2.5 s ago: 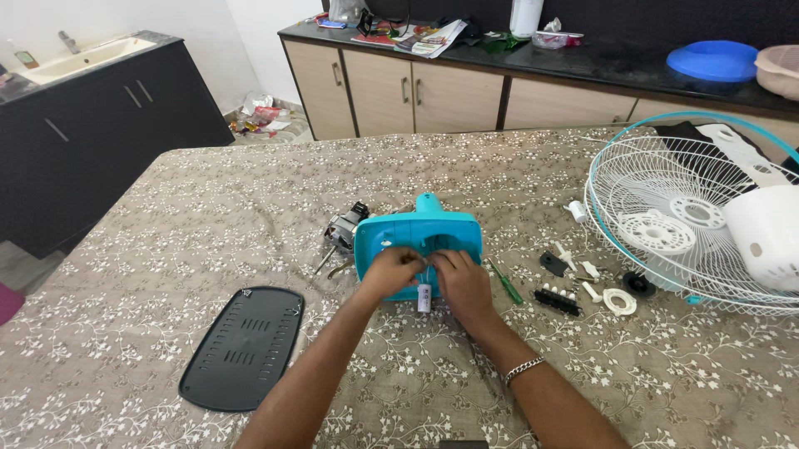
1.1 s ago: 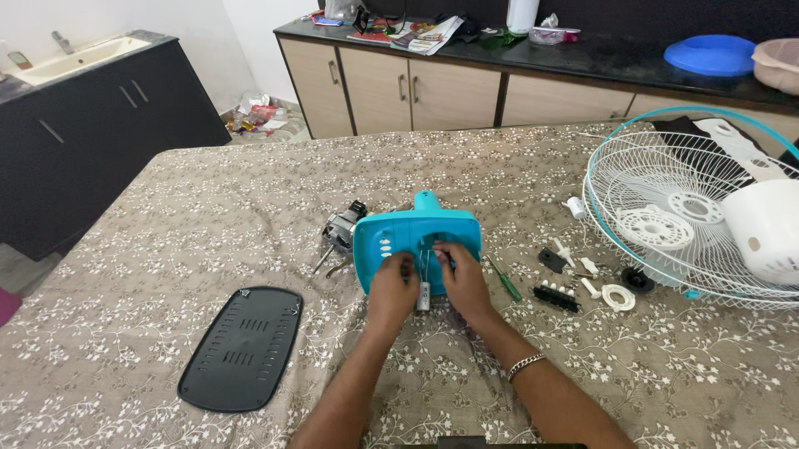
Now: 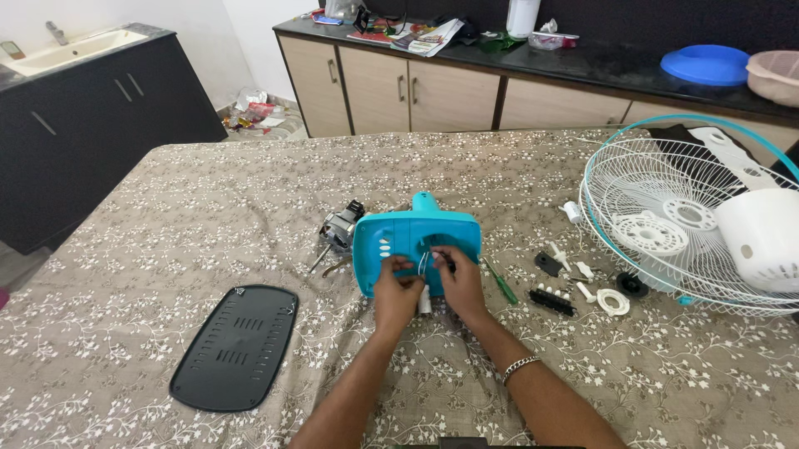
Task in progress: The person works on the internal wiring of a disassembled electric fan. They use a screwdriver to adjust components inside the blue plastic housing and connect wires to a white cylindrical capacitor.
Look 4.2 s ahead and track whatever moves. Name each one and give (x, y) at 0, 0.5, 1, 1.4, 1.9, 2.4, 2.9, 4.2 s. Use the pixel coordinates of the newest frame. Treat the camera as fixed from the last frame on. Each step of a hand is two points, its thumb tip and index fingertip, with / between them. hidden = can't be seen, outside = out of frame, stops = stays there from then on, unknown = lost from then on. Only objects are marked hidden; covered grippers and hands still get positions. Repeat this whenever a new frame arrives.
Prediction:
left hand: (421, 278)/(405, 260) (428, 257)/(424, 249) (426, 260)/(427, 251) (431, 261)/(427, 252) (428, 264)/(425, 254) (426, 263)/(423, 252) (425, 260)/(422, 250) (424, 262)/(436, 253)

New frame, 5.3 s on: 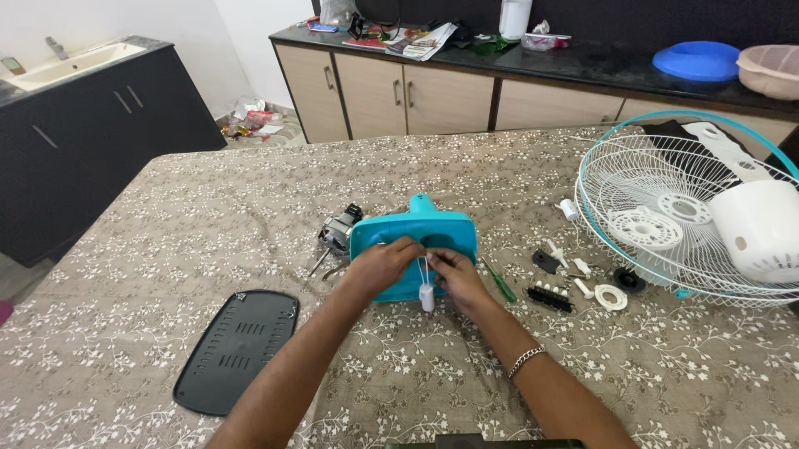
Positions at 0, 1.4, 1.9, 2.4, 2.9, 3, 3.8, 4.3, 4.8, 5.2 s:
left hand: (406, 258)/(420, 252) (417, 255)/(416, 253) (403, 258)/(418, 248) (417, 257)/(418, 252) (419, 248)/(421, 248) (408, 256)/(411, 245) (417, 258)/(418, 254) (419, 255)/(422, 258) (410, 259)/(421, 251) (419, 257)/(420, 254)

